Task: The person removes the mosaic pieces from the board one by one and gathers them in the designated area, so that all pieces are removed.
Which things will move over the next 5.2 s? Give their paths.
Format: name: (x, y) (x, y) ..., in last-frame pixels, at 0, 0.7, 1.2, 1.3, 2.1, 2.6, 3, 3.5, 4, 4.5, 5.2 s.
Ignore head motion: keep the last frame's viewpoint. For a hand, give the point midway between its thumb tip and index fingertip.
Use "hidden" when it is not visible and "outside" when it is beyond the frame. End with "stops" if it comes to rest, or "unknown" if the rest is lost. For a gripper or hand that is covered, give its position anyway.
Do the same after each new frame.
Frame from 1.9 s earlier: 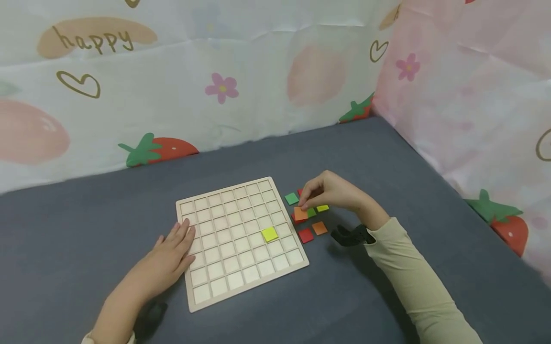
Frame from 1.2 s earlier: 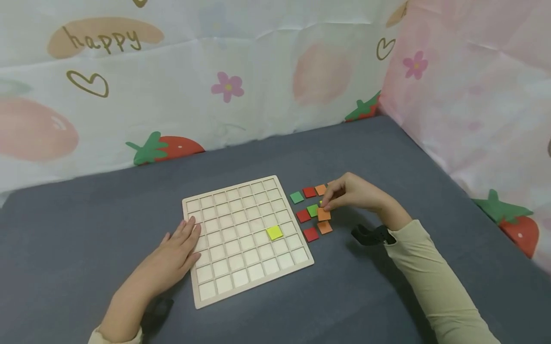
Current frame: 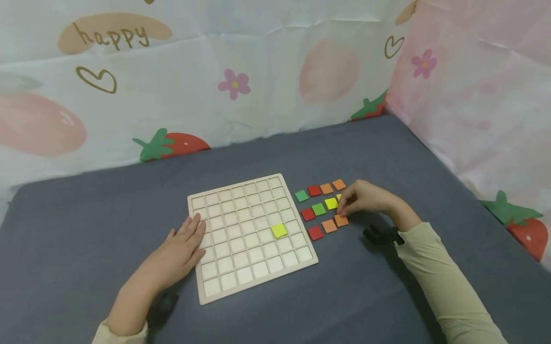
yellow square mosaic tile: (279, 230) (279, 230) (279, 230) (279, 230) (279, 230) (279, 230) (279, 230) (280, 230) (280, 231) (286, 227) (308, 218)
right hand: (332, 211) (330, 207) (309, 209) (304, 210) (279, 221) (273, 222) (274, 225) (274, 226) (274, 224) (281, 219) (301, 212)

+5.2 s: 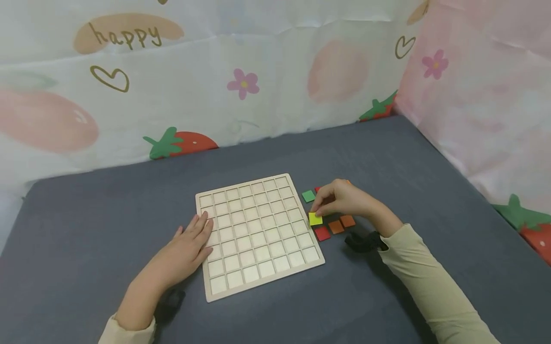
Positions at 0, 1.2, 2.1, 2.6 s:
yellow square mosaic tile: (315, 218) (330, 214) (349, 212) hidden
right hand: (308, 212) (322, 208) (339, 206) unknown

